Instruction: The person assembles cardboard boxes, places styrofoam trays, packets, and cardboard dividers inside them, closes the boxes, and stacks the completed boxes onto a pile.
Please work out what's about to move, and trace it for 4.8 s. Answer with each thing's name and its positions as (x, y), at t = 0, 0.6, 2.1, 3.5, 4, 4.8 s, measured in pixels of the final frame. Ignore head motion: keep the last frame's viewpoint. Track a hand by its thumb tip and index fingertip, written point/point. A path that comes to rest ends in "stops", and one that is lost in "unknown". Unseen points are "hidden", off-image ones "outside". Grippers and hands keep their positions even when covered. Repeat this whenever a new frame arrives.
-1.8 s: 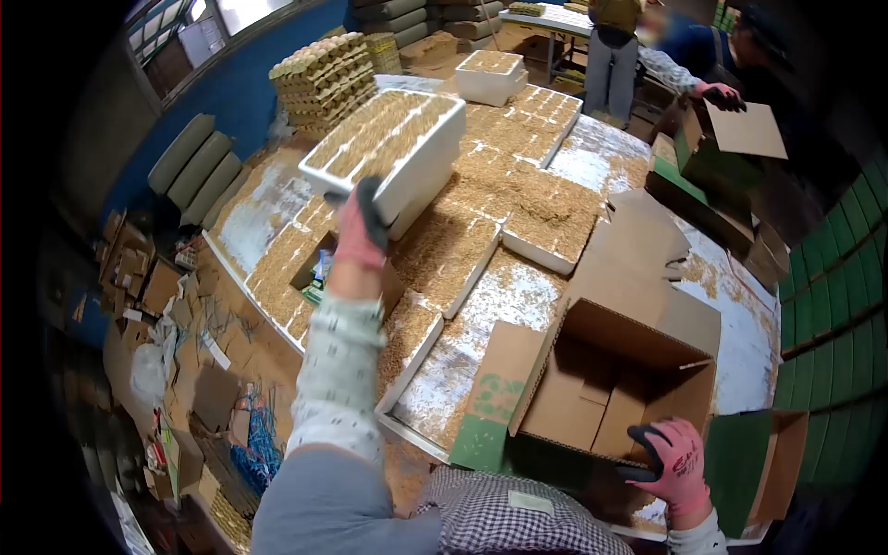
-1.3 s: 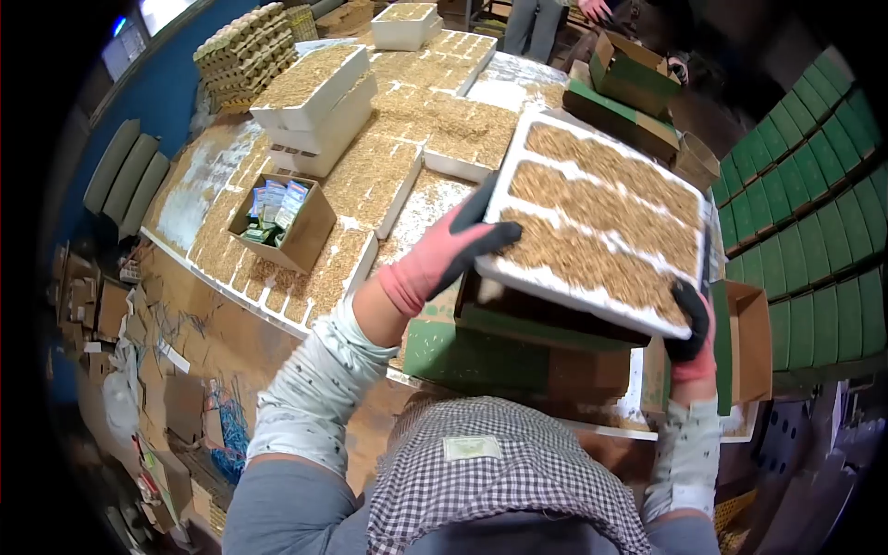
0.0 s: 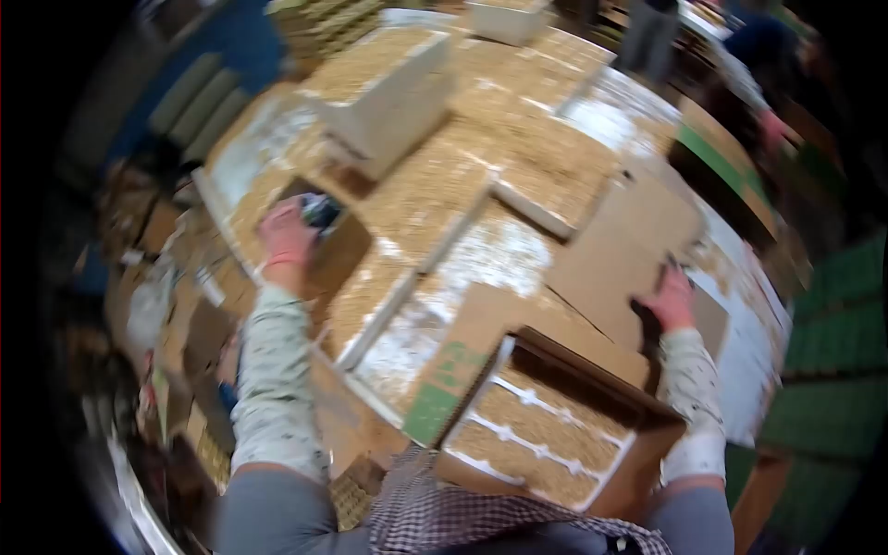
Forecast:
green and brown cardboard box: (558, 423) (558, 423) (766, 544) (756, 513) stops
green and brown cardboard box: hidden hidden (603, 471) (580, 458) (609, 458) (590, 405)
small printed packet: (316, 211) (403, 283) hidden hidden hidden hidden
cardboard divider sheet: (638, 291) (754, 296) (787, 527) hidden hidden hidden
left hand: (319, 226)/(302, 198) (372, 327)/(382, 275) (733, 464)/(752, 433) outside (626, 432)/(607, 395) (374, 127)/(341, 118)
right hand: (639, 297)/(671, 260) (772, 420)/(787, 397) outside (653, 433)/(715, 382) (662, 529)/(675, 516) (584, 521)/(594, 496)

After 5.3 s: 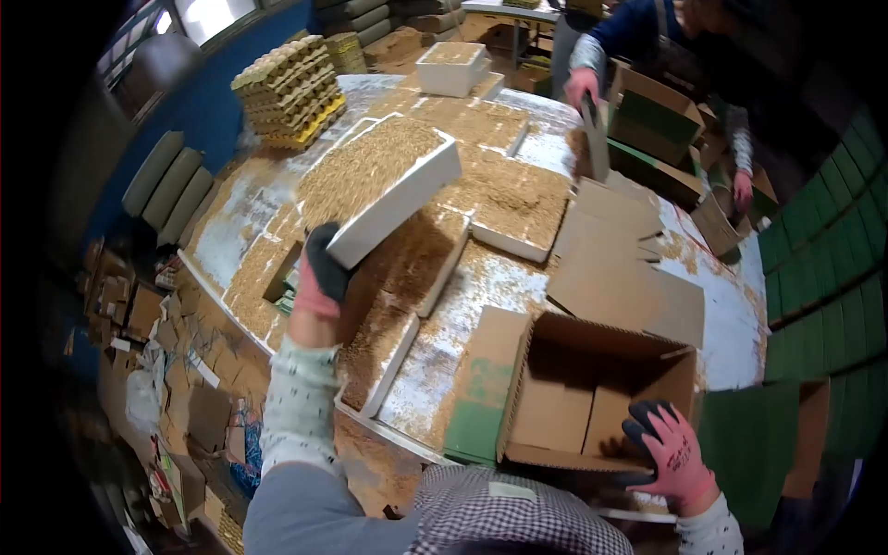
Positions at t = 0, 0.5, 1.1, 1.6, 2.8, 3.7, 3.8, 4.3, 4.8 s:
green and brown cardboard box: (599, 395) (595, 413) (595, 413) (595, 413) (600, 405) (818, 446) (816, 442) (805, 444) (805, 444)
green and brown cardboard box: hidden hidden hidden hidden hidden (648, 456) (648, 456) (608, 406) (673, 475)
white foam tray with husks: (382, 183) (658, 384) (588, 408) (629, 396) hidden hidden hidden hidden hidden
small printed packet: hidden hidden (319, 271) (605, 372) hidden hidden hidden hidden hidden
cardboard divider sheet: (645, 298) hidden hidden (679, 306) (830, 449) (830, 449) (830, 449) (830, 449) hidden
left hand: (326, 226)/(339, 223) (541, 412)/(545, 361) (327, 284)/(309, 272) (555, 410)/(569, 378) (542, 423)/(514, 351) (779, 397)/(783, 372) (772, 397)/(780, 375) (580, 325)/(585, 301) (590, 551)/(617, 545)
right hand: (626, 488)/(631, 429) (735, 438)/(731, 407) (642, 443)/(658, 401) (658, 293)/(663, 277) (662, 396)/(660, 384) (778, 518)/(789, 508) (786, 528)/(801, 519) unknown

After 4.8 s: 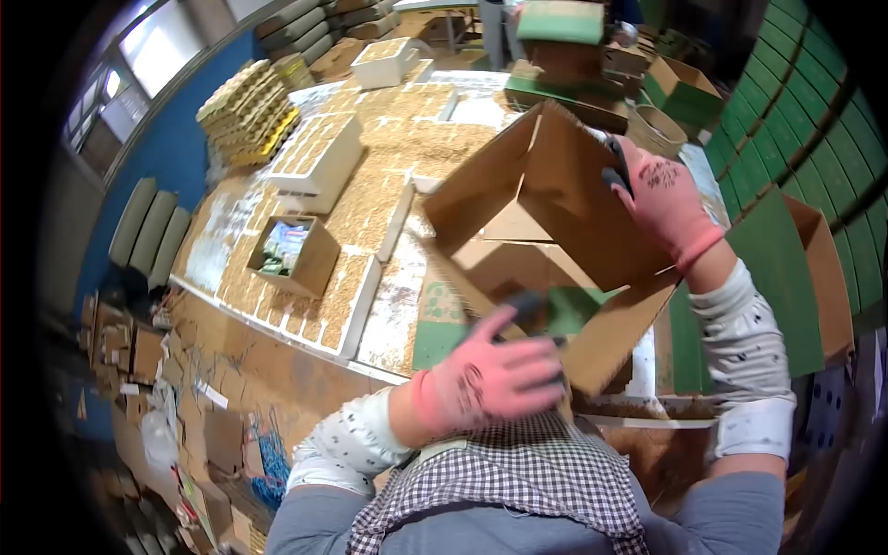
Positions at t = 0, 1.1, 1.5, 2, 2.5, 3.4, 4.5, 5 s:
green and brown cardboard box: (548, 250) (505, 232) (517, 259) (518, 252) (531, 332) (531, 332) (528, 267) (573, 311)
white foam tray with husks: (316, 153) (316, 153) (318, 154) (351, 162) (564, 238) (514, 262) hidden hidden
left hand: (530, 397)/(553, 380) (378, 226)/(410, 205) (301, 163)/(275, 188) (307, 195)/(310, 196) (438, 257)/(434, 220) (272, 240)/(266, 230) (409, 268)/(416, 200) (510, 296)/(511, 275)
right hand: (607, 187)/(617, 142) (630, 272)/(640, 245) (570, 335)/(563, 307) (567, 336)/(557, 281) (662, 278)/(654, 261) (557, 148)/(554, 147) (615, 269)/(617, 257) (609, 355)/(664, 312)

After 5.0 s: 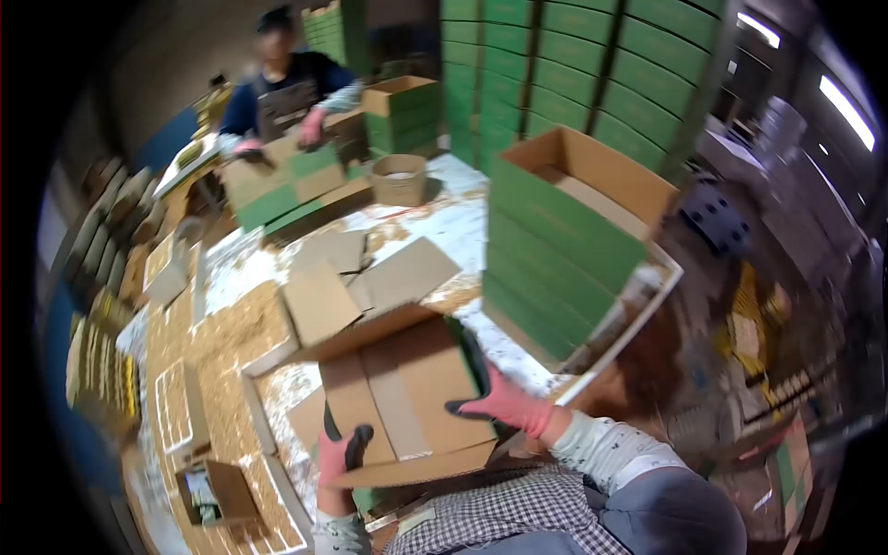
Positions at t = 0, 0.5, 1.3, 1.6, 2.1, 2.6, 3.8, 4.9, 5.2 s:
green and brown cardboard box: (405, 395) (611, 141) (577, 190) stops
green and brown cardboard box: hidden (467, 393) (423, 400) (427, 407) (348, 414) (347, 433) (370, 406) (396, 437) (396, 437)
white foam tray with husks: (180, 408) (180, 408) (180, 408) (180, 408) (180, 408) (180, 408) (180, 408) (353, 334) (379, 365)
left hand: (359, 419)/(349, 401) (504, 185)/(492, 167) (383, 334)/(369, 334) (368, 387)/(352, 372) (389, 410)/(352, 372) (303, 414)/(263, 390) (191, 415)/(184, 430) (275, 432)/(274, 411) (293, 449)/(266, 432)
right hand: (456, 405)/(473, 334) (670, 218)/(677, 207) (720, 299)/(727, 262) (519, 446)/(504, 413) (429, 395)/(405, 332) (386, 391)/(341, 335) (446, 422)/(427, 406) (417, 325)/(410, 324) (406, 360)/(390, 342)

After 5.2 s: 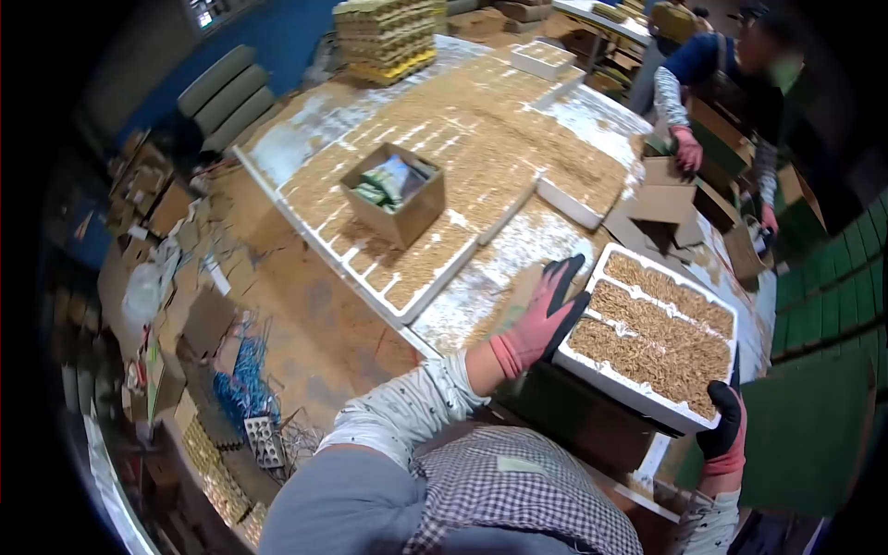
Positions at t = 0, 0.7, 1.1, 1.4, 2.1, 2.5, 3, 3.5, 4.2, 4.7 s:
green and brown cardboard box: (604, 409) (604, 409) (645, 328) (657, 328) (609, 332) (593, 334) (750, 419) hidden hidden hidden
white foam tray with husks: (652, 337) (619, 341) (619, 341) (619, 341) hidden hidden hidden hidden hidden hidden
small printed packet: hidden (478, 188) (659, 341) (659, 341) hidden hidden hidden hidden hidden hidden
cardboard divider sheet: (689, 304) (689, 304) (678, 294) (670, 278) (616, 339) (593, 336) (593, 336) hidden hidden hidden
left hand: (573, 300)/(567, 258) (524, 194)/(524, 170) (608, 328)/(630, 295) (604, 333)/(638, 305) (594, 360)/(619, 326) (541, 331)/(537, 265) (718, 352)/(721, 335) (841, 374)/(849, 354) (449, 433)/(444, 400) (220, 453)/(214, 442)
right hand: (719, 387)/(717, 361) (757, 290)/(750, 289) (697, 313)/(721, 310) (685, 294)/(697, 279) (627, 392)/(624, 388) (631, 362)/(633, 358) (748, 488)/(794, 471) unknown

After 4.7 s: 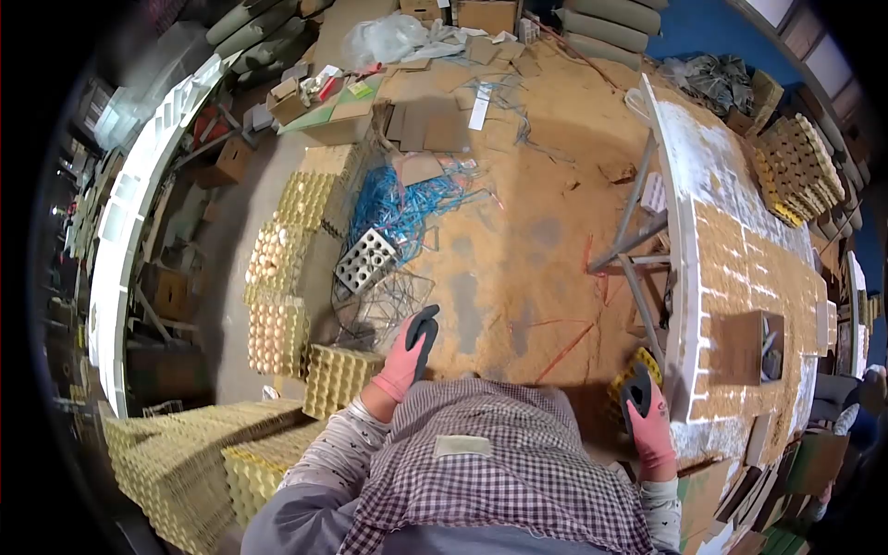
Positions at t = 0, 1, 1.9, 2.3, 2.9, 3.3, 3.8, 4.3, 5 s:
bunch of cardboard sheets: (427, 128) (427, 128) (417, 127) (427, 126) (436, 135) (434, 141) (405, 109) (418, 82) (448, 51)
left hand: (431, 332)/(434, 311) (405, 118)/(401, 119) (398, 117)/(396, 121) (406, 119)/(401, 120) (415, 158)/(408, 154) (395, 158)/(391, 156) (390, 110)/(388, 111) (396, 121)/(393, 121) (429, 53)/(421, 53)
right hand: (628, 403)/(644, 370) (475, 102)/(481, 106) (433, 122)/(440, 128) (452, 127)/(453, 129) (448, 120)/(448, 126) (445, 125)/(446, 131) (430, 99)/(430, 105) (443, 75)/(440, 80) (493, 59)/(492, 57)

